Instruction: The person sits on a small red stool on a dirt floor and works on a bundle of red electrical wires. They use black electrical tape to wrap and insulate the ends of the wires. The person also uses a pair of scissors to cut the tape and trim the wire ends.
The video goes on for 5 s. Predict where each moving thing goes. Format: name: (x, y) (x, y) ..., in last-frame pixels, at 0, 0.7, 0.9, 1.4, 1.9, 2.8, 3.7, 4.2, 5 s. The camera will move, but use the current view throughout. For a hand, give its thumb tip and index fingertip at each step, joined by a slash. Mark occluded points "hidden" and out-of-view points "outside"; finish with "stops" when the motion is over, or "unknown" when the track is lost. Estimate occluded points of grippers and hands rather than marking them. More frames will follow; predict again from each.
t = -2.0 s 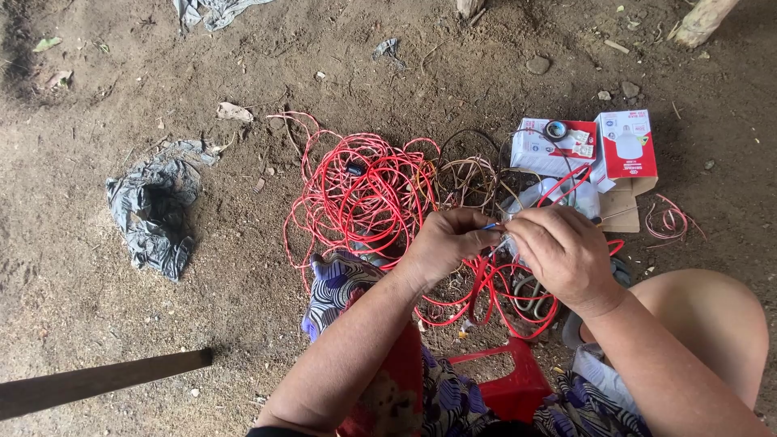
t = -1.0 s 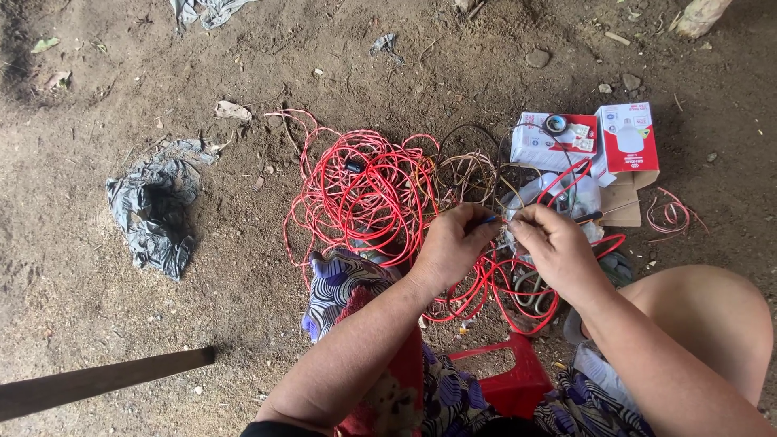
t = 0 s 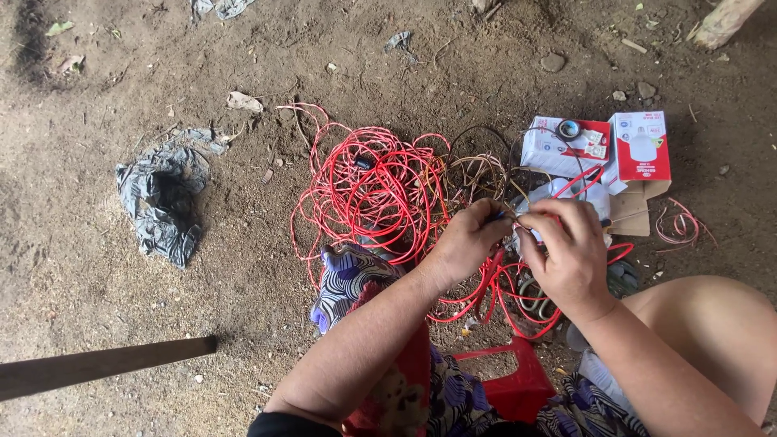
right hand: (522, 226)/(524, 219) (541, 223)/(530, 235) (540, 225)/(529, 235) (529, 227)/(534, 216) (526, 226)/(531, 225) (528, 222)/(532, 222) (523, 219)/(527, 219) (528, 220)/(520, 216) (537, 219)/(537, 227)

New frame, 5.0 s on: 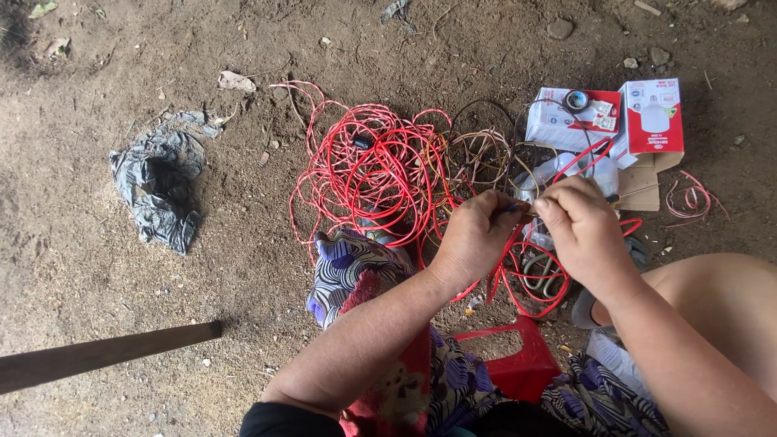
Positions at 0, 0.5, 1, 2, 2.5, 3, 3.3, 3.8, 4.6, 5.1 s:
right hand: (542, 199)/(542, 206) (543, 199)/(534, 196) (537, 198)/(530, 196) (525, 222)/(525, 225) (531, 215)/(523, 225) (531, 211)/(527, 202) (512, 214)/(512, 196) (515, 205)/(519, 198) (520, 205)/(524, 200) (526, 224)/(523, 220)

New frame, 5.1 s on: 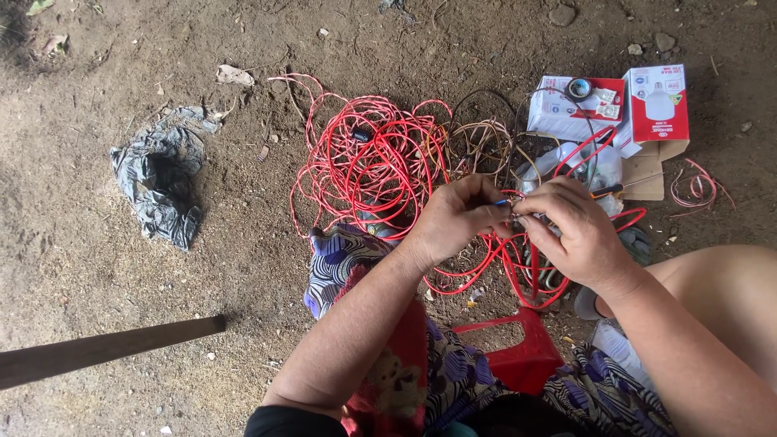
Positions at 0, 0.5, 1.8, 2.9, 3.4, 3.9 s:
right hand: (522, 215)/(519, 211) (498, 228)/(520, 215) (534, 210)/(527, 208) (527, 211)/(521, 205) (515, 213)/(515, 201) (523, 205)/(515, 195)

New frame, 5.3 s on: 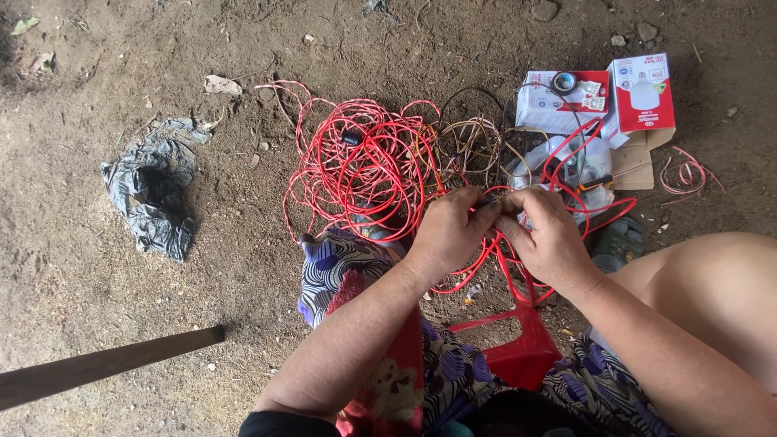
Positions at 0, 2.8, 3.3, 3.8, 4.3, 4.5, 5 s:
black electrical tape roll: (563, 83) (565, 85) (586, 66) (618, 11) (633, 93) (572, 186) (552, 197)
red electrical cable with stripped ends: (493, 240) hidden hidden (509, 183) (500, 212) (506, 225) (516, 235)
right hand: (499, 219)/(503, 210) (576, 92)/(571, 87) (591, 80)/(592, 69) (610, 34)/(616, 15) (643, 122)/(626, 108) (596, 206)/(565, 196) (560, 221)/(551, 189)

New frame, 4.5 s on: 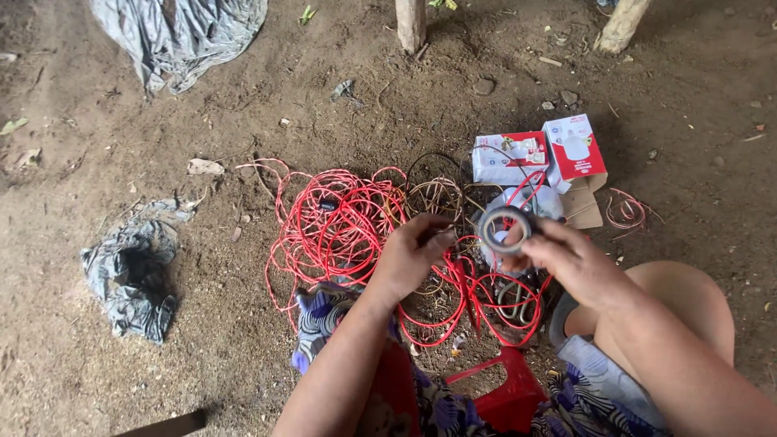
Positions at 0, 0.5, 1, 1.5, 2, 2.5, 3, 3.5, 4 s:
black electrical tape roll: (506, 229) (493, 240) (479, 247) (476, 267) (471, 263) (475, 285) (461, 268) (452, 260) (443, 256)
red electrical cable with stripped ends: (459, 267) (469, 275) (464, 280) (464, 295) (462, 293) (459, 302) (461, 296) (458, 292) (453, 288)
left hand: (451, 238)/(452, 224) (478, 256)/(476, 232) (462, 253)/(466, 236) (458, 265)/(465, 252) (455, 254)/(461, 245) (473, 285)/(474, 260) (459, 260)/(455, 240) (448, 251)/(443, 235) (442, 247)/(436, 235)
right hand: (524, 243)/(502, 238) (503, 259)/(492, 233) (512, 247)/(493, 234) (500, 258)/(496, 260) (498, 263)/(498, 261) (491, 275)/(490, 275) (483, 269)/(489, 269) (480, 272)/(486, 274) (475, 288)/(480, 293)

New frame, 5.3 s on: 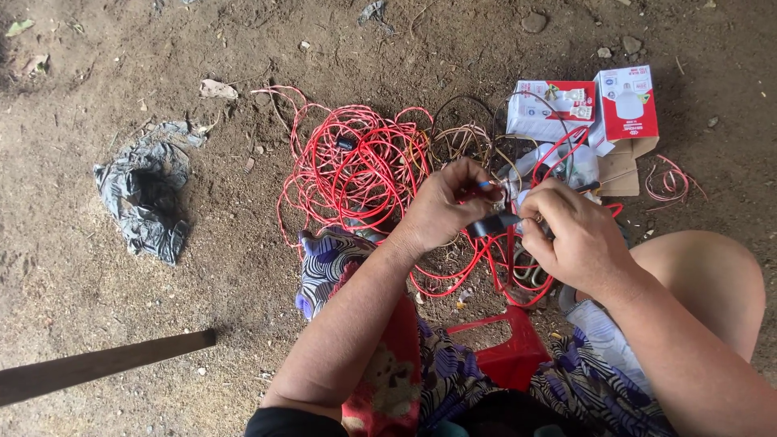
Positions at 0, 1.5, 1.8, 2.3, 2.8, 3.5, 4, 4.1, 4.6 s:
black electrical tape roll: (489, 226) (502, 234) (498, 233) (499, 236) (500, 245) (500, 244) (494, 243) (493, 245) (480, 234)
red electrical cable with stripped ends: (500, 243) (482, 243) (499, 248) (504, 253) (511, 256) (511, 250) (501, 260) (501, 261) (492, 255)
left hand: (490, 207)/(491, 190) (486, 206)/(499, 184) (510, 216)/(506, 194) (513, 218)/(507, 198) (511, 222)/(505, 211) (497, 217)/(492, 208) (495, 221)/(493, 209) (493, 226)/(491, 211) (485, 227)/(491, 211)
right hand: (523, 217)/(528, 218) (523, 224)/(526, 224) (523, 206)/(527, 202) (525, 200)/(528, 200) (524, 203)/(532, 203) (515, 212)/(512, 205) (510, 215)/(508, 205) (508, 219)/(510, 210) (511, 219)/(502, 206)

